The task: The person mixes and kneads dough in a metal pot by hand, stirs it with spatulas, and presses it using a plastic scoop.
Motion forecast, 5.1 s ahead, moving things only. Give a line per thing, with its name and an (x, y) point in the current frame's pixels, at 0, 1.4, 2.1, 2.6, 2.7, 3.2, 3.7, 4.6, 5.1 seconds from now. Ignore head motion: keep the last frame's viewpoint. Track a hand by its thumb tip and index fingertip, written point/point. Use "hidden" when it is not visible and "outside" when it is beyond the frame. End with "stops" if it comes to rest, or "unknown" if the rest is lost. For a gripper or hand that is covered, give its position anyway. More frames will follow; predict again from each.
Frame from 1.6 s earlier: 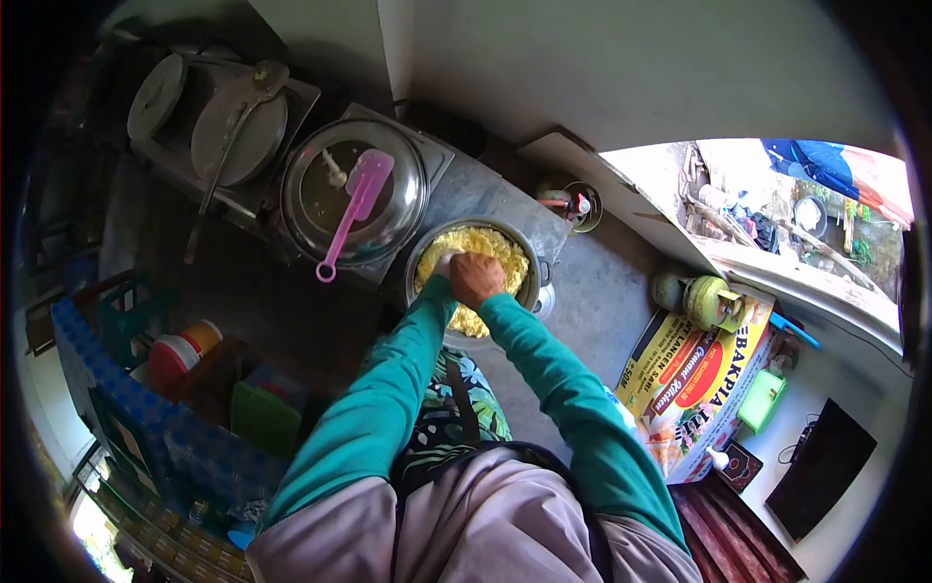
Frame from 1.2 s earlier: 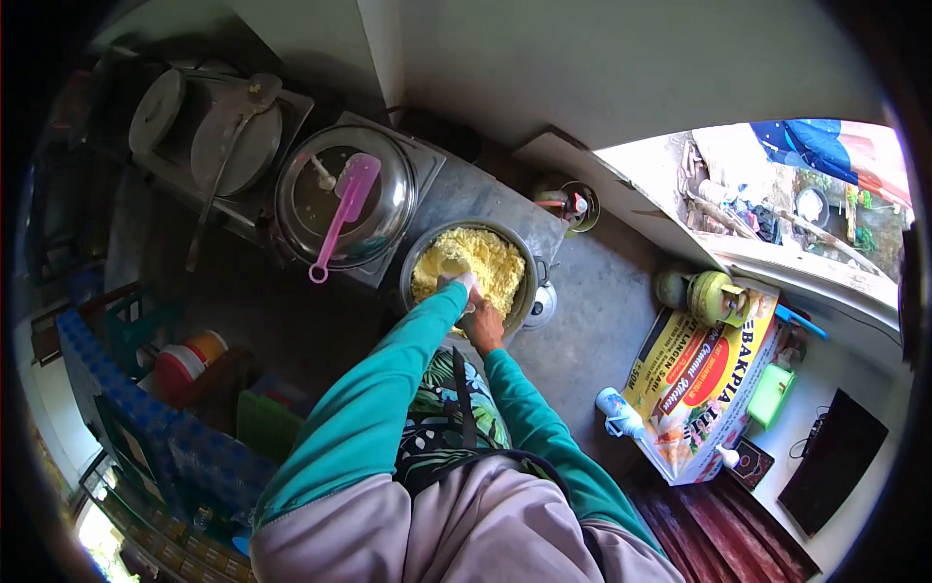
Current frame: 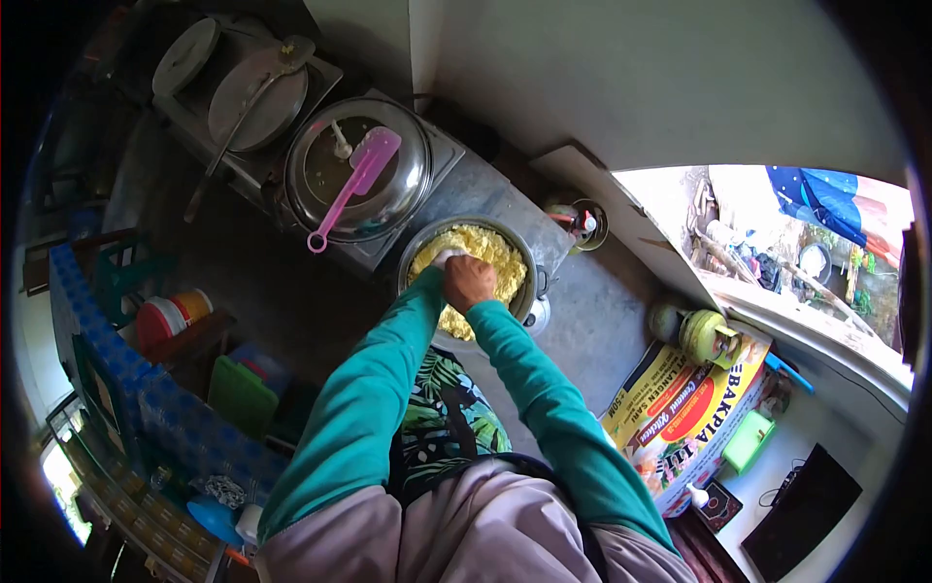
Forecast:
clear bottle-shaped dough masher: hidden hidden hidden (457, 332) (450, 321) (438, 321) (434, 304) (472, 257) (463, 259)
left hand: (459, 253)/(463, 261) (442, 277)/(444, 287) (453, 293)/(455, 303) (471, 328)/(475, 339) (470, 316)/(472, 328) (462, 321)/(465, 334) (467, 299)/(471, 311) (494, 253)/(497, 261) (489, 261)/(490, 266)
right hand: (451, 278)/(457, 279) (432, 305)/(439, 303) (440, 334)/(443, 319) (463, 360)/(461, 349) (459, 350)/(459, 339) (456, 361)/(455, 340) (460, 338)/(462, 324) (493, 288)/(490, 276) (480, 294)/(477, 273)

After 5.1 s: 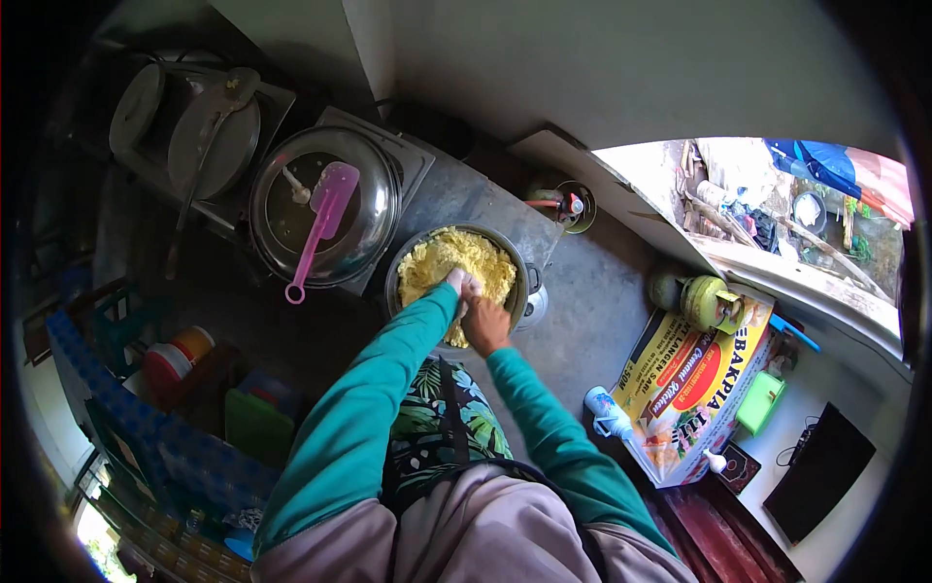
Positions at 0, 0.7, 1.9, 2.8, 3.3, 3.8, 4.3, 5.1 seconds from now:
clear bottle-shaped dough masher: (449, 273) hidden (420, 288) (448, 299) (451, 262) (458, 286) (445, 280) (413, 322)
left hand: (477, 268)/(478, 274) (465, 263)/(468, 270) (438, 285)/(448, 296) (483, 302)/(487, 304) (478, 260)/(475, 260) (491, 275)/(490, 276) (466, 265)/(481, 262) (435, 306)/(450, 303)
right hand: (471, 309)/(464, 287) (458, 301)/(453, 293) (428, 323)/(427, 307) (470, 371)/(470, 337) (464, 330)/(474, 293) (465, 340)/(470, 311) (473, 321)/(466, 279) (433, 346)/(430, 334)

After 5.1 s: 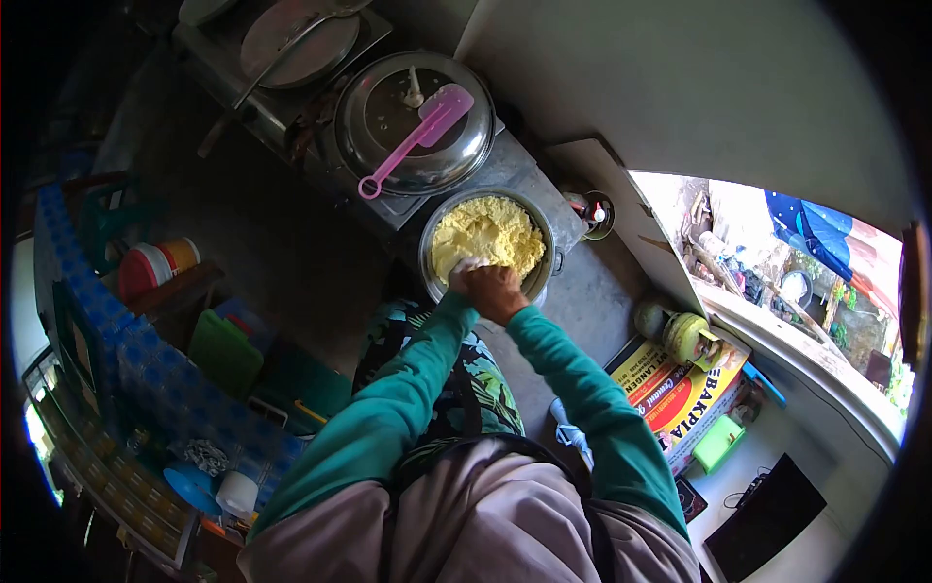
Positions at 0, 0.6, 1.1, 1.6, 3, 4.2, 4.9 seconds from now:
clear bottle-shaped dough masher: (457, 262) (487, 287) (485, 278) (496, 248) (512, 262) (484, 236) (466, 250)
left hand: (481, 253)/(495, 255) (505, 286)/(511, 293) (506, 277)/(509, 285) (520, 247)/(522, 256) (524, 269)/(524, 278) (507, 246)/(504, 253) (495, 261)/(494, 267)
right hand: (474, 289)/(472, 277) (511, 324)/(514, 315) (500, 309)/(501, 295) (511, 273)/(512, 263) (515, 303)/(519, 282) (497, 271)/(495, 262) (488, 286)/(485, 269)

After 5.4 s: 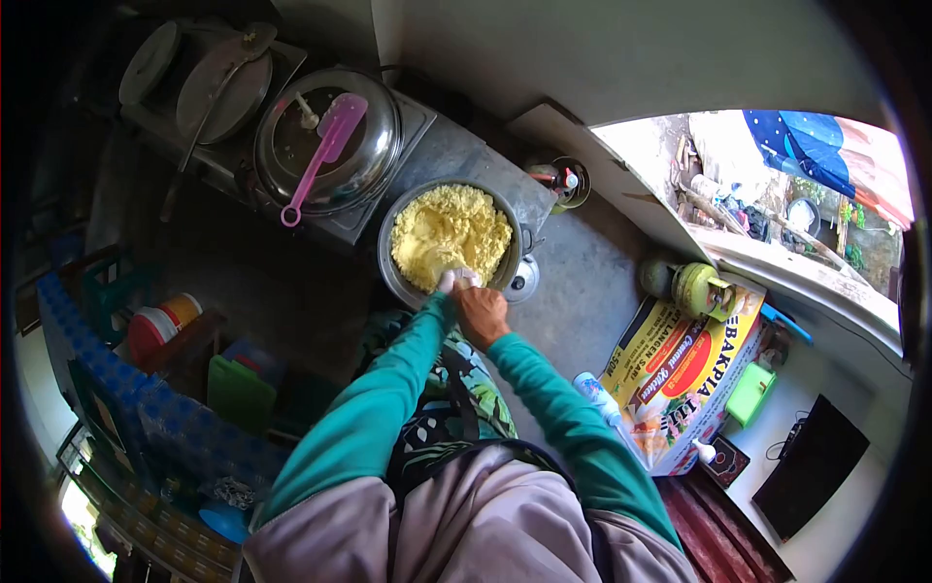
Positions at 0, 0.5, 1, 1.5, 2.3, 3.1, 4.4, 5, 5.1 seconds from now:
clear bottle-shaped dough masher: (449, 270) (439, 279) (447, 286) (453, 281) (457, 286) (431, 293) (480, 290) (479, 294) (493, 290)
left hand: (471, 273)/(474, 281) (465, 279)/(472, 287) (465, 287)/(477, 294) (476, 284)/(478, 298) (481, 290)/(489, 301) (452, 288)/(461, 294) (489, 286)/(498, 290) (499, 298)/(503, 305) (507, 292)/(512, 298)
right hand: (463, 300)/(462, 291) (468, 316)/(466, 303) (475, 325)/(470, 310) (464, 321)/(470, 303) (480, 324)/(477, 316) (455, 326)/(455, 319) (493, 317)/(496, 315) (499, 332)/(499, 329) (506, 323)/(508, 324)

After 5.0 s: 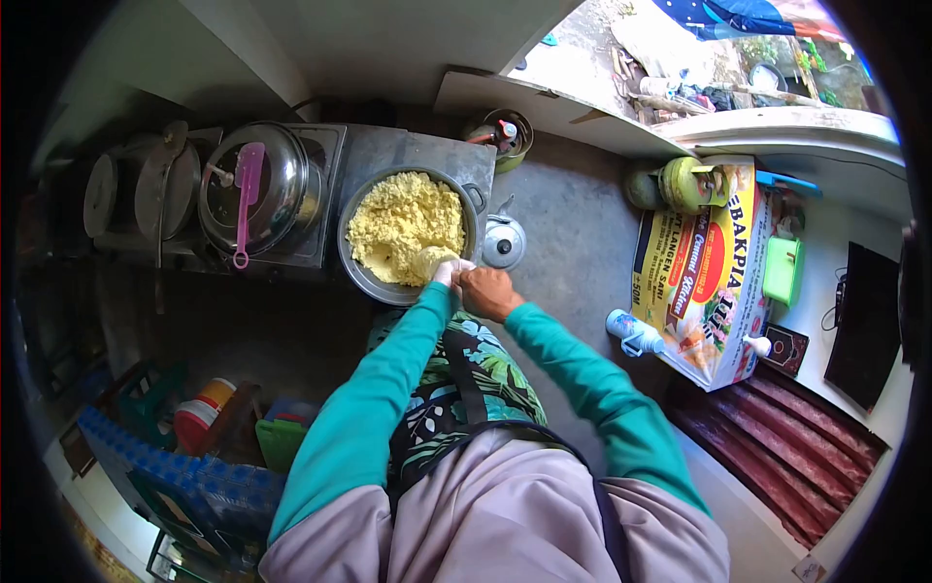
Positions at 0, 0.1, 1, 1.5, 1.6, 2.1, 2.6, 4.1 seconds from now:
clear bottle-shaped dough masher: (438, 264) (447, 253) (451, 231) (449, 237) (448, 238) (449, 213) (457, 226) (443, 217)
left hand: (466, 261)/(472, 266) (465, 251)/(474, 255) (472, 242)/(470, 251) (472, 250)/(472, 257) (472, 245)/(477, 253) (469, 227)/(474, 234) (480, 248)/(477, 253) (463, 243)/(458, 246)
right hand: (464, 289)/(465, 287) (466, 278)/(470, 279) (459, 260)/(460, 253) (462, 275)/(462, 254) (466, 269)/(462, 256) (461, 217)/(468, 224) (474, 273)/(471, 251) (451, 256)/(453, 233)

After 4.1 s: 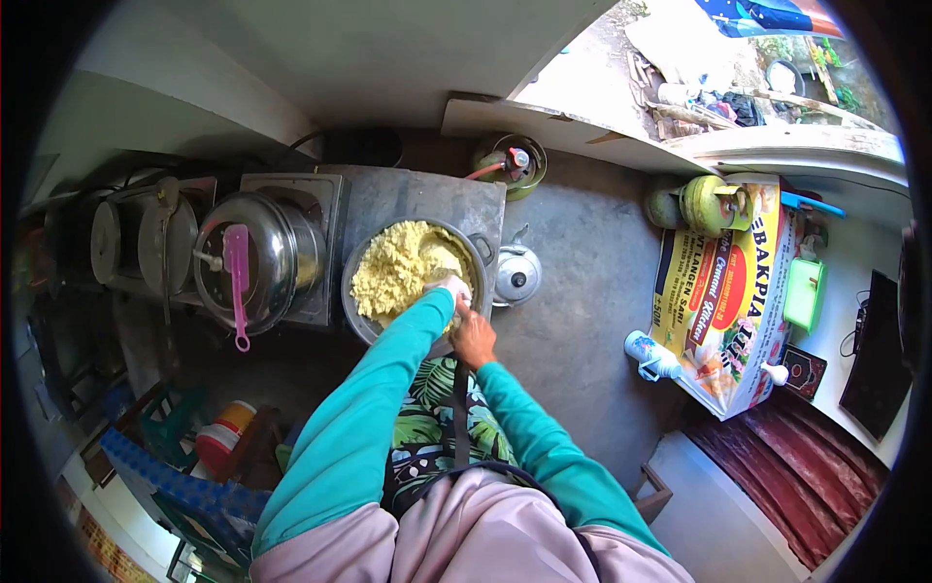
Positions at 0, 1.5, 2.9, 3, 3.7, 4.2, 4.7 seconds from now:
pink plastic spatula: (237, 278) (237, 278) (261, 300) (294, 325) (446, 256) (475, 297) (437, 234)
clear bottle-shaped dough masher: (447, 277) (438, 304) (420, 332) (418, 334) (408, 348) (414, 354) (407, 347)
left hand: (470, 301)/(465, 303) (467, 313)/(464, 321) (438, 341)/(440, 343) (439, 338)/(441, 339) (427, 353)/(428, 353) stops
right hand: (456, 324)/(458, 297) (453, 346)/(445, 327) (283, 357)/(296, 352) (325, 376)/(338, 370) (462, 281)/(461, 272) (487, 329)/(489, 321) (458, 252)/(456, 244)

